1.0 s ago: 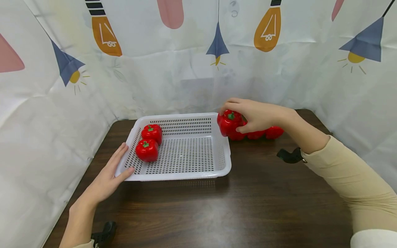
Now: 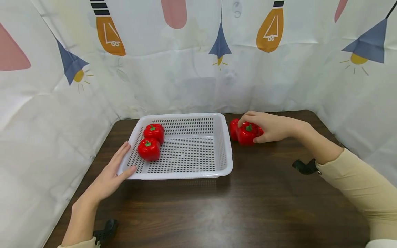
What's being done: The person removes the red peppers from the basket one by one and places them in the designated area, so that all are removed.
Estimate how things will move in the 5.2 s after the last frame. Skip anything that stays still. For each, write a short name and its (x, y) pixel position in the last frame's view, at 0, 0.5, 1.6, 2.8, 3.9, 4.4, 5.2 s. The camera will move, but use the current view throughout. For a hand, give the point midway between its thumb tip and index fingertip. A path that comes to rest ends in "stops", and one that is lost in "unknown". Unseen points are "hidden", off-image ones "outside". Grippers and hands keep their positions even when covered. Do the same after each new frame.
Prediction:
red bell pepper: (247, 134) (247, 147) (243, 144) stops
right hand: (241, 136) (240, 150) (238, 146) (210, 131) (159, 142) (145, 148) (141, 153)

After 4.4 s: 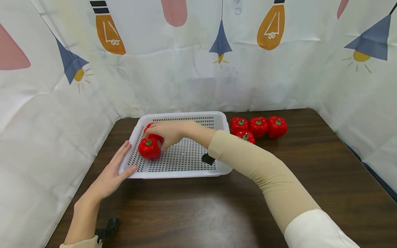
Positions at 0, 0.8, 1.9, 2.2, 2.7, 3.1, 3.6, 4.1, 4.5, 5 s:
red bell pepper: (150, 148) (148, 150) (164, 155) (173, 154) (182, 151) (190, 152) (207, 143) (224, 137) (241, 134) (260, 135)
right hand: (146, 147) (141, 152) (154, 159) (163, 157) (173, 155) (182, 156) (199, 148) (218, 140) (234, 135) (255, 138)

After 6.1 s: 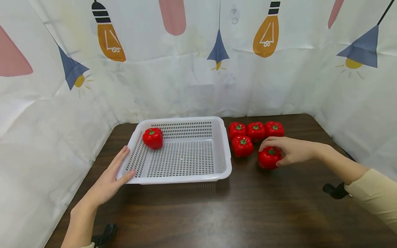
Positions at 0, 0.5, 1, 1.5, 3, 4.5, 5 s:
red bell pepper: (270, 158) (265, 152) (264, 149) (263, 147) stops
right hand: (265, 160) (259, 154) (258, 152) (257, 150) (202, 121) (150, 137) (142, 141)

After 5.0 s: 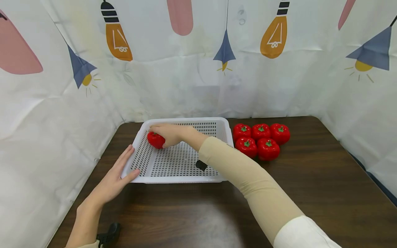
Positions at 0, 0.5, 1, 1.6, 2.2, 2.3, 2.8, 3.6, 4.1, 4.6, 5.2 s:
red bell pepper: (156, 139) (159, 139) (161, 143) (167, 145) (172, 146) (174, 146) (184, 142) (215, 135) (238, 131) (263, 129) (291, 134)
right hand: (147, 140) (147, 139) (149, 142) (155, 147) (161, 149) (164, 149) (174, 146) (206, 139) (230, 134) (257, 131) (285, 136)

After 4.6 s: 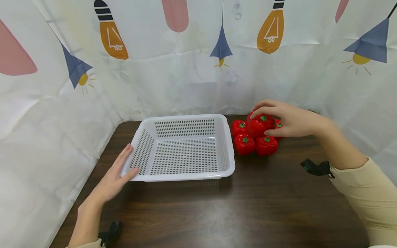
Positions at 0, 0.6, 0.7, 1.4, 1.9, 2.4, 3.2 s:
red bell pepper: (260, 125) (289, 129) (291, 131) (294, 143) (291, 146) (288, 144) (286, 143)
right hand: (254, 127) (283, 131) (285, 133) (288, 145) (286, 149) stops

